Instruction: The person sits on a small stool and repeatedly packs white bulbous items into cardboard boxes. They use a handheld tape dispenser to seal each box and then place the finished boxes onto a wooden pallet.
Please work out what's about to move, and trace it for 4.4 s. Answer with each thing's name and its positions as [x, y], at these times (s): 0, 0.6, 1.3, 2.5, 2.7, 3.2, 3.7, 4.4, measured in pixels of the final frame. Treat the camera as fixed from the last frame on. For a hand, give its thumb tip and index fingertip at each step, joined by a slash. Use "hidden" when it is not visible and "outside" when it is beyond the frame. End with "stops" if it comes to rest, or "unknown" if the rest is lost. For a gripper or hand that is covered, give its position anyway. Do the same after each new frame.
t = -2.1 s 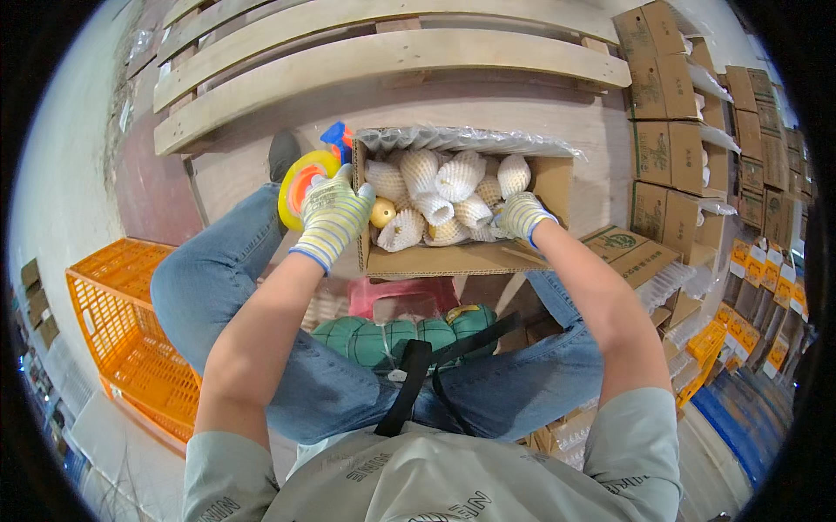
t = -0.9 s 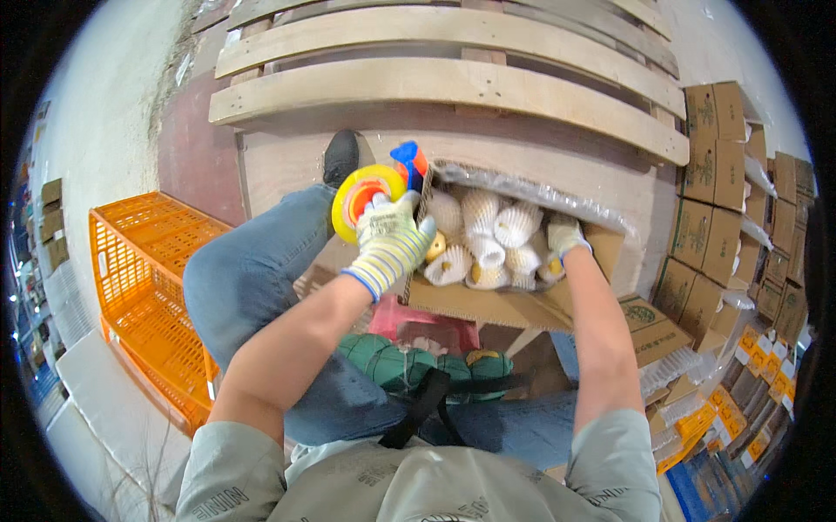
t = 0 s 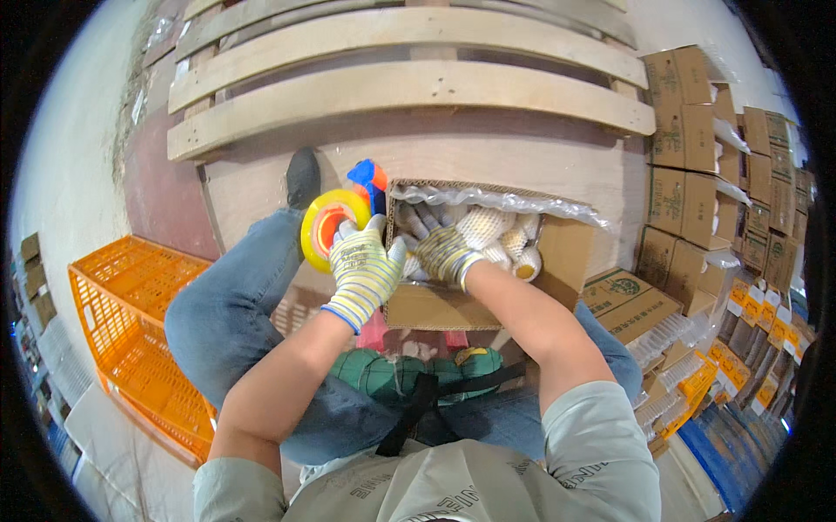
blue and orange tape dispenser with yellow roll: [342, 217] [338, 219] [341, 220] [337, 212] [353, 208] [342, 221] [361, 245] [438, 133]
cardboard fruit box with green print: [481, 254] [471, 256] [478, 250] [478, 244] [474, 234] [482, 242] [480, 223] [490, 240]
clear air-column cushion sheet: [496, 201] [496, 201] [496, 201] [496, 201] [458, 227] [498, 231] [484, 204] [473, 235]
left hand: [398, 242]/[378, 220] [386, 247]/[363, 220] [394, 245]/[371, 220] [391, 230]/[370, 211] [371, 229]/[374, 217] [425, 248]/[378, 214] [440, 245]/[396, 229] [492, 170]/[461, 161]
right hand: [410, 264]/[400, 234] [473, 228]/[472, 194] [451, 229]/[450, 206] [429, 288]/[432, 270] [492, 221]/[503, 208] [461, 259]/[478, 246] [494, 238]/[526, 199] [458, 269]/[506, 218]

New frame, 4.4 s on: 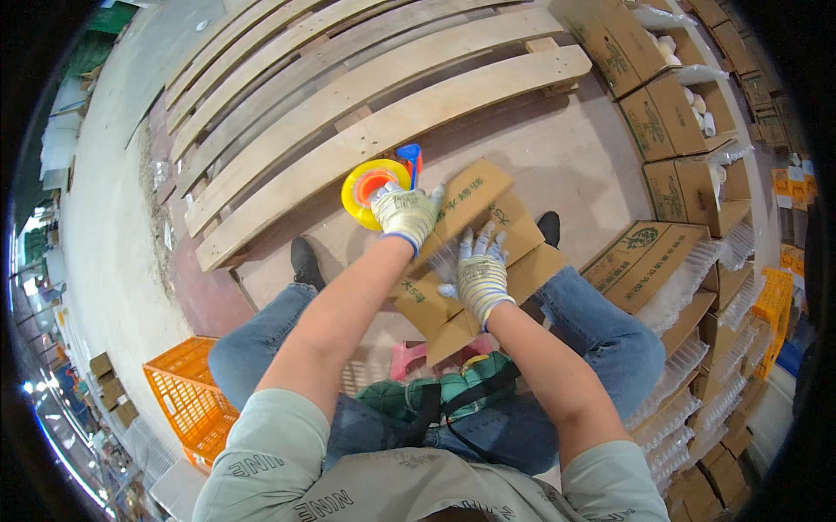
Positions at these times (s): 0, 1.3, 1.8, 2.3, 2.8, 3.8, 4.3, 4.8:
blue and orange tape dispenser with yellow roll: [381, 184] [400, 159] [391, 276] [374, 279] [414, 286] [443, 254] [450, 253] [352, 318]
cardboard fruit box with green print: [470, 254] [426, 250] [432, 232] [418, 243] [426, 246] [437, 239] [437, 239] [427, 256]
left hand: [438, 193]/[416, 198] [436, 191]/[434, 174] [396, 318]/[396, 284] [339, 271]/[353, 263] [403, 281]/[392, 275] [450, 247]/[410, 259] [456, 242]/[421, 263] [351, 315]/[337, 330]
right hand: [443, 292]/[471, 229] [473, 223]/[501, 219] [472, 216]/[498, 200] [472, 213]/[494, 198] [438, 247]/[446, 241] [500, 182]/[510, 186] [490, 195]/[493, 202] [480, 173]/[496, 157]

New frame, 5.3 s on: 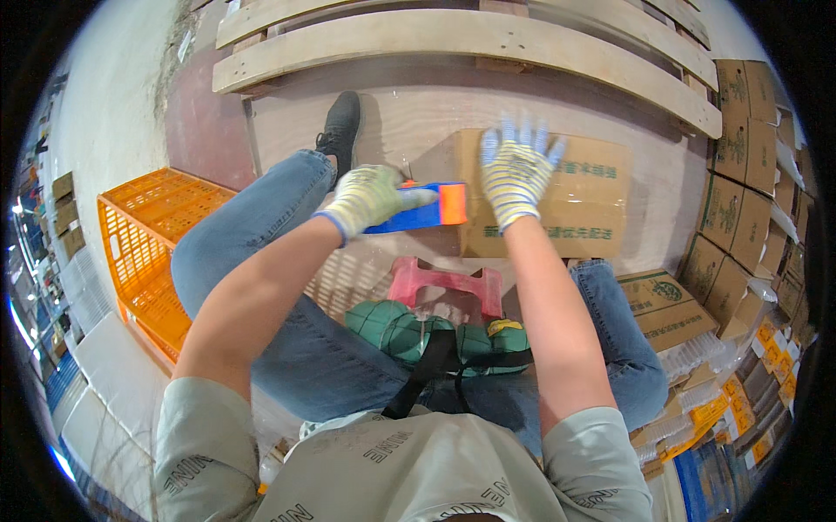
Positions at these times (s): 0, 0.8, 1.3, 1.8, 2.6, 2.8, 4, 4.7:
blue and orange tape dispenser with yellow roll: [421, 207] [412, 188] [429, 124] [388, 265] [396, 165] [397, 181] [217, 147] [344, 98]
cardboard fruit box with green print: [543, 196] [571, 195] [558, 189] [558, 192] [506, 187] [518, 198] [228, 62] [228, 62]
cardboard fruit box with green print: [664, 311] [664, 311] [664, 311] [664, 311] [664, 311] [664, 311] [664, 311] [657, 218]
left hand: [436, 201]/[388, 198] [443, 173]/[431, 167] [479, 173]/[461, 154] [372, 294]/[357, 251] [447, 168]/[433, 161] [434, 189]/[426, 186] [162, 179]/[178, 147] [341, 109]/[322, 67]
right hand: [490, 135]/[507, 114] [512, 132]/[532, 113] [592, 188]/[617, 197] [530, 199]/[519, 178] [559, 166]/[559, 170] [562, 176]/[553, 175] [712, 236]/[711, 241] [655, 192]/[663, 197]

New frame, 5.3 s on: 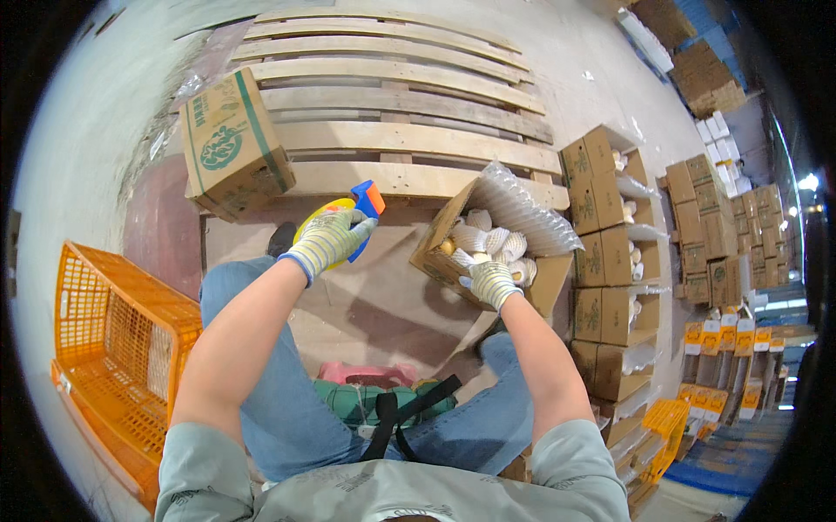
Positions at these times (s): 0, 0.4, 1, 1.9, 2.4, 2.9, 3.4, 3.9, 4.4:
blue and orange tape dispenser with yellow roll: [346, 219] [323, 270] [333, 288] [328, 280] [335, 276] [334, 275] [354, 292] [323, 306] [314, 286]
cardboard fruit box with green print: [494, 248] [436, 324] [434, 342] [415, 349] [433, 336] [435, 331] [456, 347] [417, 325] [425, 331]
clear air-column cushion sheet: [525, 209] [525, 209] [525, 209] [525, 209] [525, 209] [525, 209] [525, 209] [407, 323] [437, 323]
left hand: [371, 224]/[362, 230] [378, 306]/[350, 293] [370, 312]/[353, 303] [355, 314]/[340, 297] [370, 302]/[356, 291] [369, 307]/[359, 299] [402, 321]/[392, 309] [338, 324]/[344, 310] [372, 318]/[345, 302]
right hand: [463, 280]/[464, 258] [396, 371]/[394, 354] [367, 308]/[372, 292] [429, 309]/[460, 313] [381, 343]/[381, 310] [389, 343]/[380, 322] [460, 375]/[457, 355] [417, 335]/[427, 328] [482, 330]/[510, 313]

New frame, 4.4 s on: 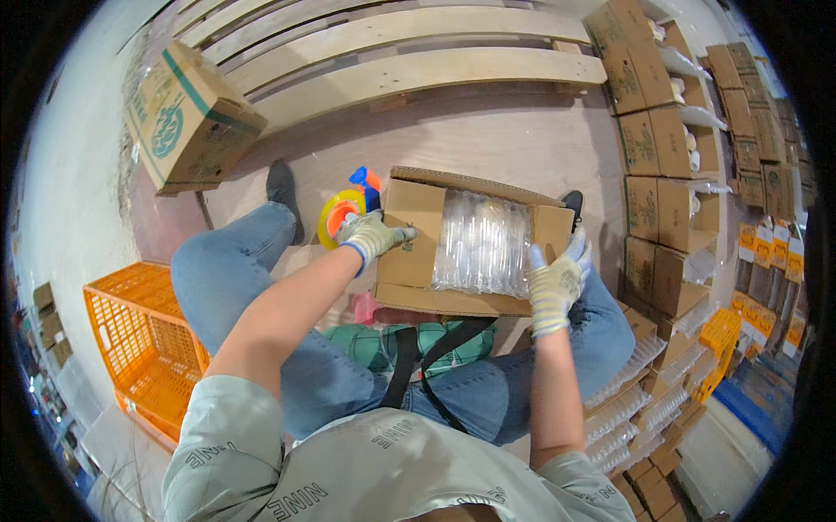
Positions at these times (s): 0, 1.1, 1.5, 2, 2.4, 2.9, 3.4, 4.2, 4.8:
blue and orange tape dispenser with yellow roll: [349, 209] [451, 119] [459, 122] [474, 127] [447, 117] [446, 111] [460, 102] [407, 185] [433, 201]
cardboard fruit box with green print: [473, 244] [481, 219] [476, 212] [471, 216] [471, 209] [466, 202] stops
left hand: [414, 234]/[386, 219] [484, 169]/[465, 157] [486, 168]/[468, 156] [505, 172]/[483, 161] [488, 159]/[462, 150] [485, 168]/[458, 143] [460, 146]/[474, 138] [392, 147]/[387, 175] [442, 184]/[404, 191]
right hand: [532, 245]/[564, 228] [463, 276]/[467, 245] [494, 197]/[513, 186] [530, 216]/[566, 228] [477, 232]/[470, 230] [495, 217]/[547, 240] [501, 194]/[533, 193] [506, 191]/[538, 190] [510, 185]/[541, 185]

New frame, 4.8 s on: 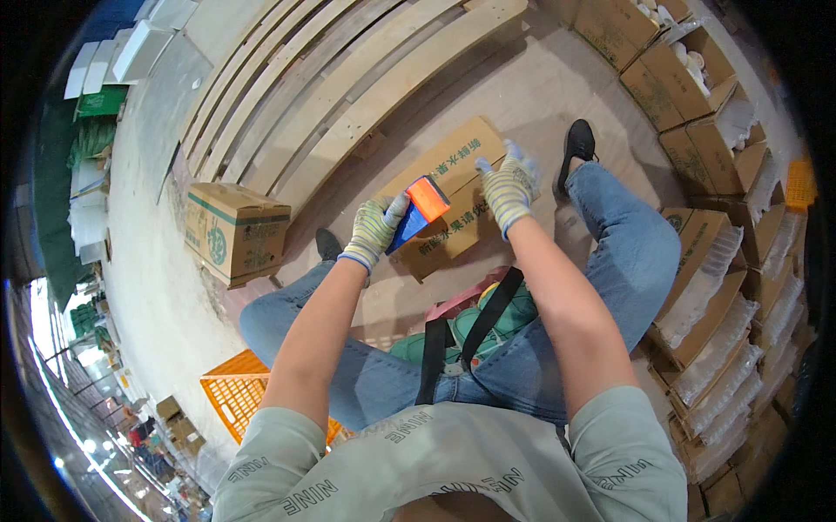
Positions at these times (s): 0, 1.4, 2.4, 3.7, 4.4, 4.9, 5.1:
blue and orange tape dispenser with yellow roll: [415, 213] [476, 184] [469, 198] [413, 237] [413, 244] [360, 188] [405, 214]
cardboard fruit box with green print: [447, 198] [446, 212] [442, 200] [472, 183] [476, 177] [484, 184] [487, 177]
left hand: [407, 196]/[396, 217] [483, 171]/[447, 197] [463, 198]/[443, 221] [398, 229]/[392, 246] [412, 236]/[404, 238] [394, 183]/[385, 181] [426, 218]/[427, 213]
right hand: [478, 163]/[511, 145] [491, 156]/[499, 161] [481, 132]/[496, 122] [433, 170]/[434, 145] [433, 163]/[436, 138] [536, 170]/[552, 170] [501, 153]/[510, 154]

